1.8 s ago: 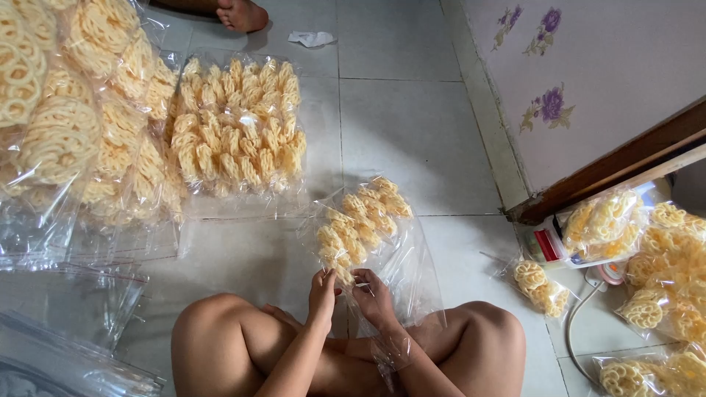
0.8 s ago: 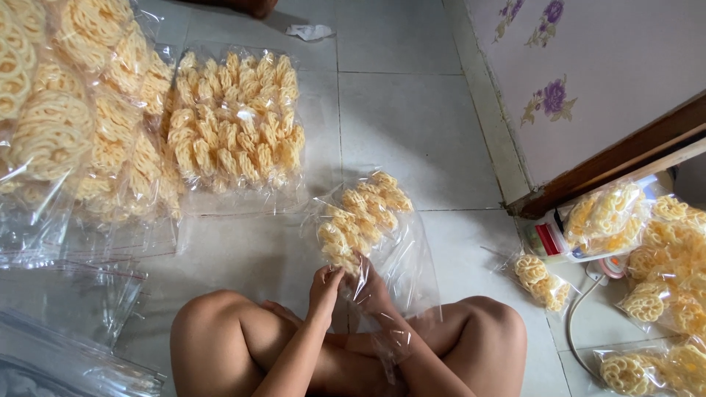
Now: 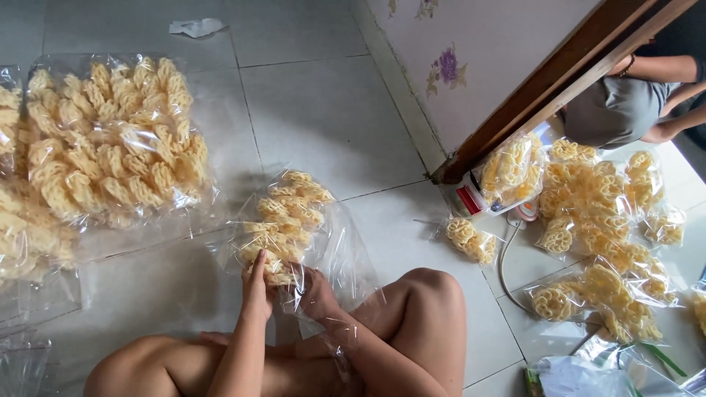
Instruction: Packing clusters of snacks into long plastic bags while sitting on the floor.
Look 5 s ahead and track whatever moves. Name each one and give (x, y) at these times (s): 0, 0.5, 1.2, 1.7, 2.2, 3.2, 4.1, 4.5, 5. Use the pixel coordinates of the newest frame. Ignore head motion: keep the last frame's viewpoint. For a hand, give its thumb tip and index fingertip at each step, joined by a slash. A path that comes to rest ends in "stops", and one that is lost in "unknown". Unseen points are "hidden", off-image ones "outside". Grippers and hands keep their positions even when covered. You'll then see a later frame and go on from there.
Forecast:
left hand: (266, 244)/(250, 255) (266, 245)/(252, 255) (266, 249)/(256, 254) (265, 252)/(266, 256) stops

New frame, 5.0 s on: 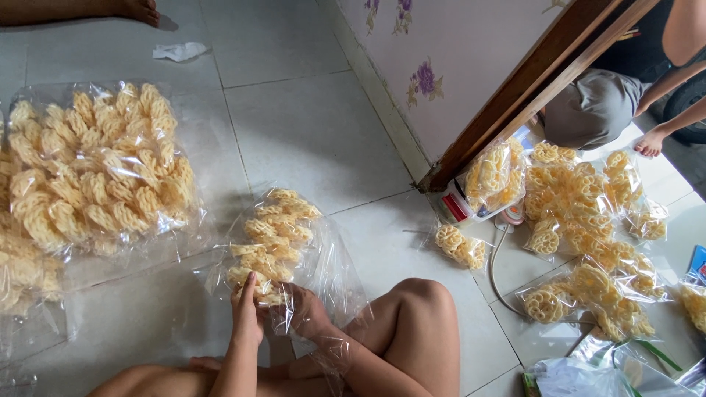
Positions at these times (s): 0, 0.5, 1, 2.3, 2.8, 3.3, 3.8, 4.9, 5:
left hand: (253, 272)/(255, 274) (253, 272)/(257, 274) (254, 272)/(254, 273) (253, 271)/(257, 272) (253, 271)/(258, 271) (245, 272)/(251, 274) (259, 268)/(235, 283) (227, 272)/(224, 293) (229, 270)/(224, 293)
right hand: (271, 312)/(271, 286) (272, 318)/(270, 284) (270, 319)/(271, 284) (272, 311)/(270, 283) (275, 314)/(272, 282) (287, 305)/(277, 284) (277, 299)/(283, 283) (291, 296)/(297, 287) (279, 298)/(285, 294)

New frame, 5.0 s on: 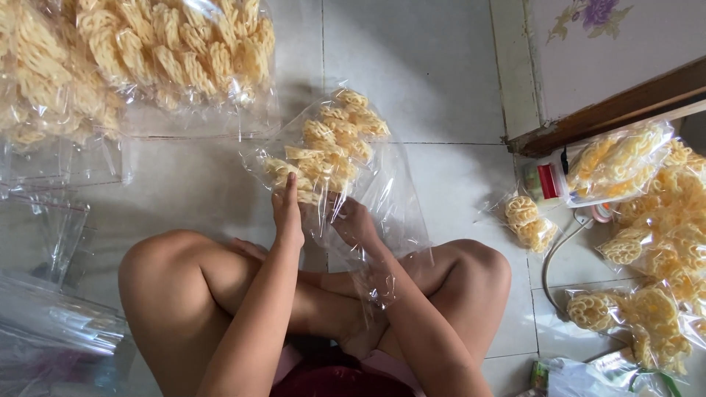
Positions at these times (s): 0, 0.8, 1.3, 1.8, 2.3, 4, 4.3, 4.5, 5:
clear plastic bag partly filled with snack clusters: (344, 168) (345, 170) (349, 171) (355, 168) (352, 164) (353, 162) (359, 163) (355, 162) (352, 173)
left hand: (293, 171)/(277, 191) (291, 178)/(279, 192) (284, 183)/(290, 189) (309, 177)/(290, 187) (312, 178)/(296, 183) (305, 167)/(292, 175) (310, 170)/(296, 177) (309, 169)/(295, 176) (304, 180)/(300, 183)
right hand: (327, 213)/(333, 211) (347, 201)/(340, 192) (345, 201)/(344, 211) (338, 210)/(342, 208) (320, 212)/(322, 213) (383, 31)/(390, 42) unknown

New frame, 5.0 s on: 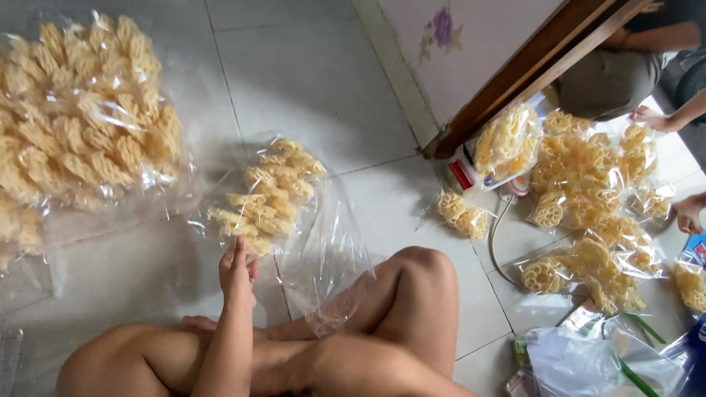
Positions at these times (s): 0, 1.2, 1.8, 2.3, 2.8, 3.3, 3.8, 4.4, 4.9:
right hand: (157, 285)/(219, 261) (425, 217)/(422, 213) (436, 212)/(446, 195) (389, 244)/(395, 248) (388, 221)/(388, 215) (395, 206)/(398, 188) (388, 209)/(387, 194) stops

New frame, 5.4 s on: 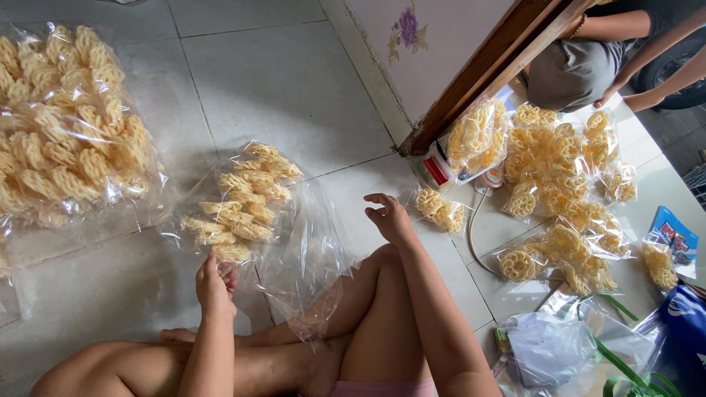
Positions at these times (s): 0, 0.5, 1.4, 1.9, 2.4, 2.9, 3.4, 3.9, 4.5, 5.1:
right hand: (368, 211)/(365, 198) (367, 212)/(365, 197) (367, 213)/(365, 198) (426, 161)/(421, 161) unknown

